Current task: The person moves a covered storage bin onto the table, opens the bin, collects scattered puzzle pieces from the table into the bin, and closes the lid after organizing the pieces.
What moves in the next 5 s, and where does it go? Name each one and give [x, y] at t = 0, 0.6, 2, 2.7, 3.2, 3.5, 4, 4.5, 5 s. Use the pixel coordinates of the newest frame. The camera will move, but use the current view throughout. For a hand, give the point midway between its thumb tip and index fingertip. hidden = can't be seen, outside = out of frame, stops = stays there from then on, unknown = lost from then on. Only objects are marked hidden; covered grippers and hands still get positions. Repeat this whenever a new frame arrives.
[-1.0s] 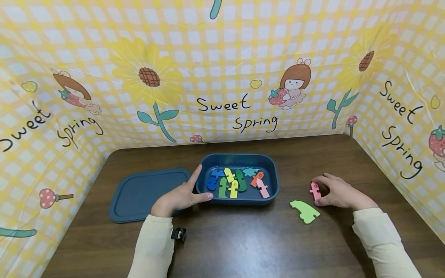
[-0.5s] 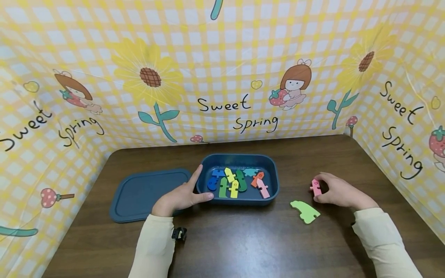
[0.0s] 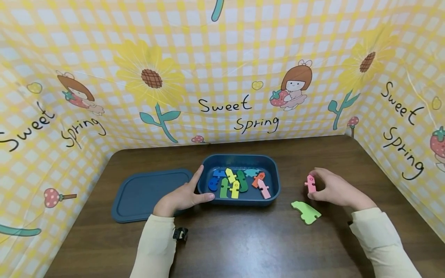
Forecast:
pink puzzle piece: [311, 184] [295, 177] [254, 178] [250, 182] stops
large light green puzzle piece: [307, 212] [307, 212] [307, 212] [307, 212] [307, 212] [307, 212] [307, 212] [302, 208] [295, 197]
right hand: [300, 184] [285, 178] [245, 177] [241, 174] [254, 167] [271, 170] [294, 200] [300, 213] [292, 198]

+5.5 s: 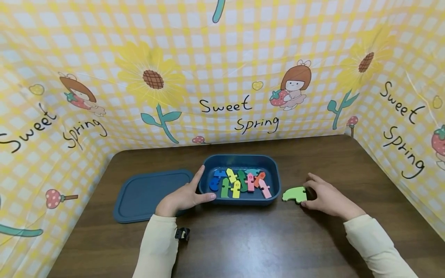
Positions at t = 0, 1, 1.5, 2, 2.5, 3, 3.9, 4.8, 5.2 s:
large light green puzzle piece: [296, 194] [297, 177] [290, 172] [284, 171] [280, 171] [276, 171] [268, 168] [258, 165] [249, 161]
right hand: [293, 194] [296, 178] [289, 174] [283, 174] [279, 174] [276, 173] [267, 169] [259, 166] [249, 162]

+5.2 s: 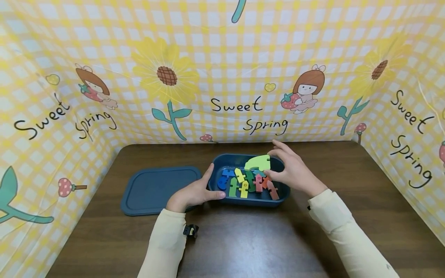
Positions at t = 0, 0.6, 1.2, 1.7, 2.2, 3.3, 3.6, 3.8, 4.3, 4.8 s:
large light green puzzle piece: [259, 163] [242, 154] [235, 149] [230, 149] [233, 165] [238, 177] stops
left hand: [211, 176] [211, 176] [211, 176] [211, 176] [211, 176] [212, 176] [211, 176] [212, 176] [178, 179] [139, 197]
right hand: [258, 164] [241, 154] [235, 150] [230, 150] [231, 163] [231, 150] [232, 148] [233, 155] [209, 192] [179, 205]

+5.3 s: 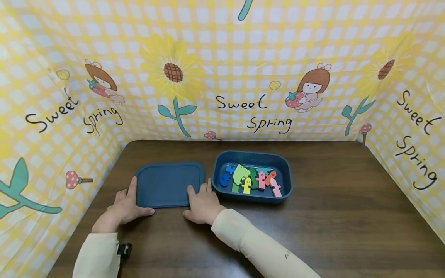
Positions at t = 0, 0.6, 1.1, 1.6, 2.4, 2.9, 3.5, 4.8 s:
dark blue bin lid: [169, 185] [167, 185] [159, 182] [153, 174] [188, 163] [214, 162] [242, 166] [253, 173]
left hand: [139, 191] [135, 190] [128, 189] [119, 184] [153, 170] [177, 168] [204, 170] [216, 177]
right hand: [179, 197] [180, 191] [177, 185] [173, 177] [206, 168] [232, 169] [260, 176] [271, 182]

